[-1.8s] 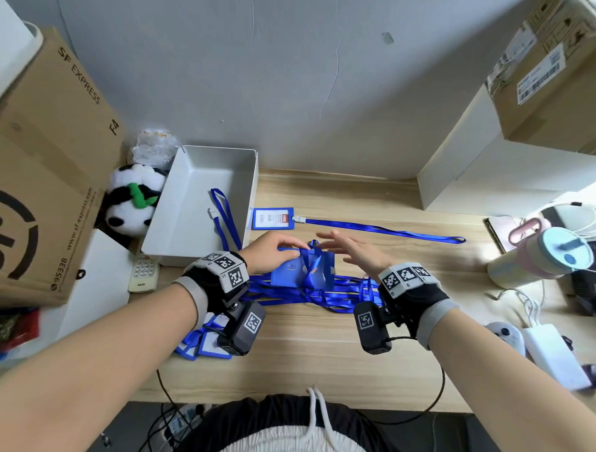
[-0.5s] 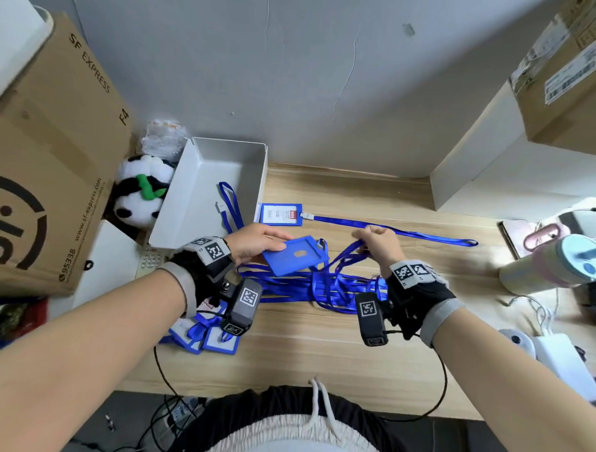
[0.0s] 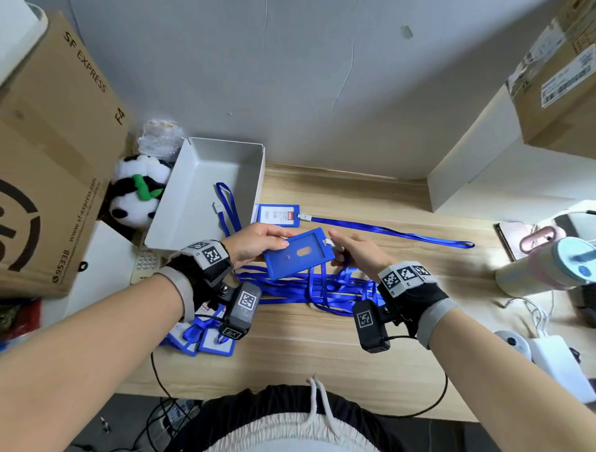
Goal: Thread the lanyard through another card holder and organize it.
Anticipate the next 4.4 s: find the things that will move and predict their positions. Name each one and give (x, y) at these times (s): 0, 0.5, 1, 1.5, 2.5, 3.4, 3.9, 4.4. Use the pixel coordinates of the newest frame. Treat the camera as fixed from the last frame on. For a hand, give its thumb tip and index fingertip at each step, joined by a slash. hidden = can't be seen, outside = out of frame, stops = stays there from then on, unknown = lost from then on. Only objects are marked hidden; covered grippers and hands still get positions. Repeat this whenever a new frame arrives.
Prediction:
blue card holder: (299, 253) (298, 284) (295, 286) (297, 288) (289, 292) (299, 286) (299, 273) (298, 276)
blue lanyard with white clip: (335, 280) (342, 280) (341, 284) (340, 286) (339, 293) (342, 294) (339, 285) (335, 285)
left hand: (286, 244)/(297, 235) (321, 258)/(311, 264) (323, 259)/(315, 271) (325, 262)/(319, 271) (321, 263)/(307, 274) (330, 253)/(328, 263) (323, 247)/(319, 249) (319, 246)/(316, 249)
right hand: (327, 229)/(330, 253) (320, 236)/(324, 250) (317, 240)/(320, 253) (319, 243)/(324, 258) (313, 244)/(320, 257) (323, 234)/(330, 256) stops

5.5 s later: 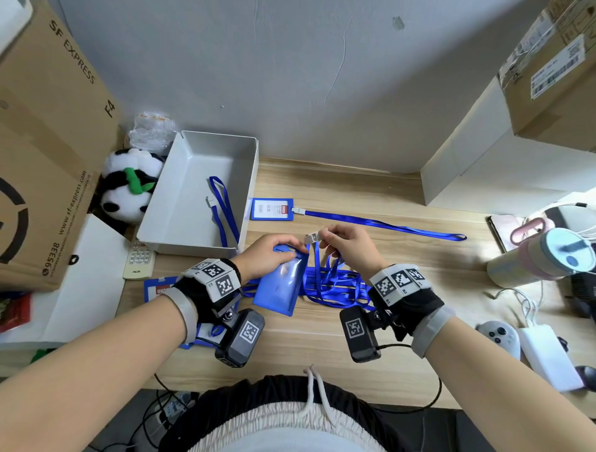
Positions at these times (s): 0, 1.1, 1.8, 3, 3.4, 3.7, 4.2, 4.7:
blue card holder: (280, 282) (245, 280) (241, 295) (260, 294) (288, 296) (303, 304) (306, 307) (293, 273)
blue lanyard with white clip: (324, 272) (340, 226) (251, 192) (215, 214) stops
blue lanyard with white clip: hidden (322, 283) (322, 283) (322, 283) (322, 283) (322, 283) (341, 290) (359, 266)
left hand: (295, 252)/(308, 248) (256, 237)/(262, 246) (239, 279)/(245, 268) (265, 277)/(264, 280) (296, 278)/(290, 292) (307, 286)/(309, 290) (314, 288)/(312, 298) (297, 253)/(297, 253)
right hand: (322, 230)/(319, 238) (361, 227)/(365, 238) (257, 136)/(249, 147) (316, 238)/(310, 243) (369, 309)/(365, 311) (389, 306)/(391, 308) (388, 287)/(391, 295) (387, 196)/(370, 200)

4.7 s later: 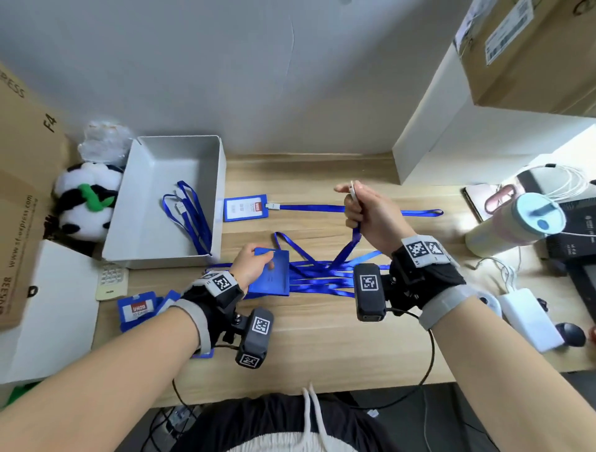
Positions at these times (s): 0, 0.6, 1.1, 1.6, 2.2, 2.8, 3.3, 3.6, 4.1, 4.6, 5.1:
blue card holder: (270, 272) (269, 258) (274, 254) (278, 260) (281, 253) (274, 261) (267, 255) (265, 255) (263, 254) (261, 258) (279, 230)
blue lanyard with white clip: (335, 256) (319, 261) (317, 264) (314, 266) (314, 261) (332, 255) (323, 262) (322, 261) (317, 263) (317, 267) (328, 258)
left hand: (272, 251)/(272, 251) (278, 238)/(280, 234) (283, 228)/(281, 233) (279, 229)/(277, 244) (276, 224)/(279, 247) (276, 240)/(279, 235) (274, 229)/(277, 237) (271, 229)/(277, 235) (268, 229)/(271, 237) (272, 231)/(273, 238) (267, 238)/(267, 237)
right hand: (353, 183)/(335, 189) (289, 216)/(284, 235) (291, 223)/(292, 236) (287, 221)/(290, 235) (286, 215)/(286, 217) (295, 214)/(299, 216) (288, 230)/(293, 230) (286, 231)/(290, 231) (284, 229)/(286, 227) (274, 235)/(280, 231) (308, 206)/(304, 210)

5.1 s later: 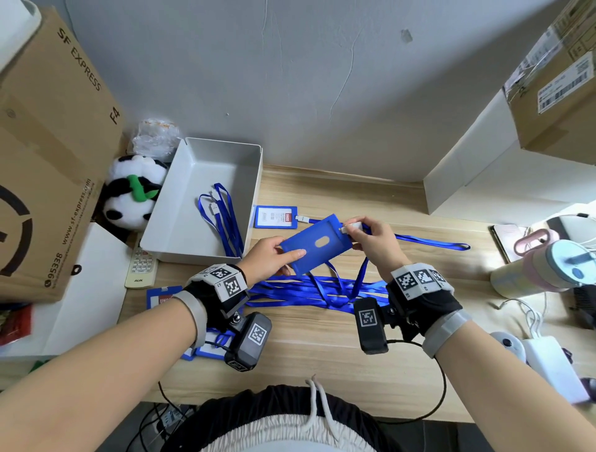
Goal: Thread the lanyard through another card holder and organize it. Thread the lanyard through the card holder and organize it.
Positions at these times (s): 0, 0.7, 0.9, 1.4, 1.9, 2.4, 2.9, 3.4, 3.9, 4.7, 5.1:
blue card holder: (316, 244) (301, 209) (289, 202) (283, 220) (289, 222) (281, 217) stops
blue lanyard with white clip: (359, 278) (365, 262) (386, 260) (385, 251) (397, 241) (390, 240) (387, 242) (387, 242) (386, 237) stops
blue card holder with white card: hidden (220, 337) (220, 337) (220, 337) (220, 337) (220, 337) (220, 337) (220, 337) (220, 337) (223, 329) (250, 310)
blue lanyard with white clip: hidden (221, 334) (221, 334) (221, 334) (221, 334) (221, 334) (221, 334) (221, 334) (221, 334) (225, 333) (251, 314)
left hand: (304, 249)/(302, 249) (277, 197)/(280, 202) (264, 186)/(269, 197) (260, 212)/(263, 215) (269, 234)/(275, 227) (263, 221)/(264, 226) (272, 226)/(271, 237) (271, 229)/(271, 238) (290, 244)/(288, 246) (208, 286)/(215, 284) (211, 283)/(217, 283)
right hand: (347, 225)/(344, 227) (352, 273)/(356, 276) (397, 266)/(396, 276) (451, 259)/(450, 257) (430, 243)/(454, 245) (431, 246)/(447, 245) (428, 248)/(442, 245) (429, 249)/(442, 246) (382, 263)/(374, 260) (236, 317)/(240, 320) (263, 297)/(266, 295)

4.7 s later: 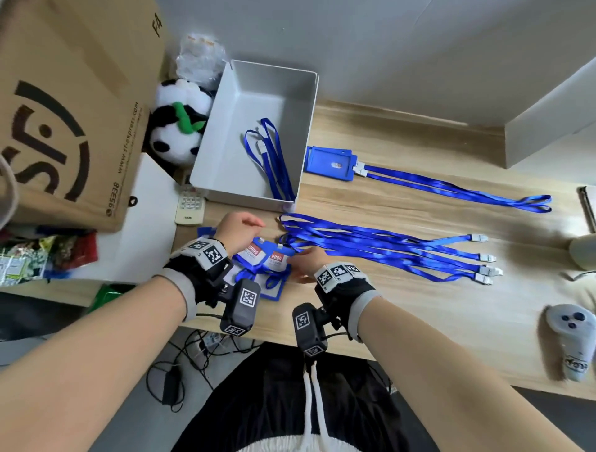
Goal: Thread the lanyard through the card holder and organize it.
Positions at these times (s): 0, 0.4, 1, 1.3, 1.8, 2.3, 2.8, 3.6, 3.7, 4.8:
blue card holder with white card: (273, 272) (300, 256) (358, 213) (366, 214) (376, 189) (372, 183) (353, 215) (356, 197) (350, 191) (358, 243)
blue lanyard with white clip: (274, 276) (300, 261) (360, 217) (369, 211) (385, 182) (383, 175) (407, 199) (412, 254) (410, 256) (392, 267)
left hand: (259, 229)/(266, 227) (262, 226)/(268, 226) (354, 209)/(353, 206) (357, 210)/(358, 203) (360, 193)/(371, 179) (356, 185)/(359, 170) (345, 204)/(341, 198) (351, 178)/(354, 177) (343, 174)/(343, 171) (386, 218)/(387, 219)
right hand: (285, 262)/(290, 265) (314, 245)/(316, 243) (381, 215)/(376, 210) (393, 217)/(393, 220) (421, 177)/(423, 180) (419, 170)/(418, 160) (473, 170)/(463, 167) (400, 198)/(396, 230) (405, 206)/(398, 232) (389, 197)/(396, 209)

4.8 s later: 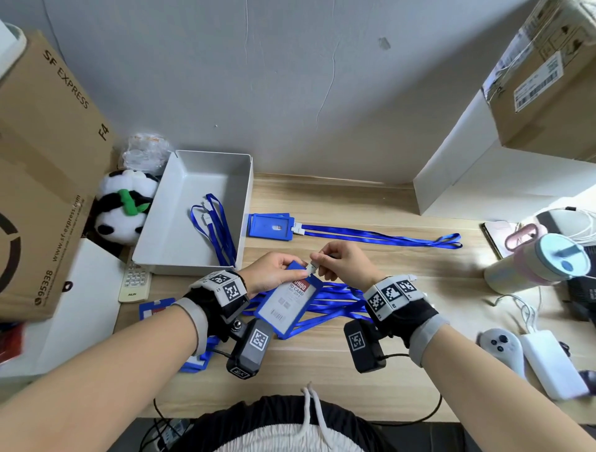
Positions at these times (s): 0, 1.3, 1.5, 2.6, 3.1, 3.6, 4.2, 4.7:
blue card holder with white card: (288, 298) (283, 295) (284, 294) (282, 296) (259, 286) (257, 295) (244, 314) (233, 311)
blue lanyard with white clip: (321, 317) (321, 318) (320, 319) (321, 317) (338, 278) (313, 230) (211, 175) (201, 217)
left hand: (310, 272)/(312, 272) (294, 275)/(300, 278) (294, 274)/(301, 276) (305, 267)/(308, 273) (267, 259)/(270, 265) (256, 270)/(257, 275) (236, 293)/(241, 292) (227, 291)/(231, 282)
right hand: (310, 253)/(316, 263) (305, 264)/(310, 263) (309, 264)/(314, 261) (311, 260)/(300, 262) (334, 262)/(338, 263) (328, 218)/(328, 227) (221, 149)/(215, 161) (211, 201)/(210, 211)

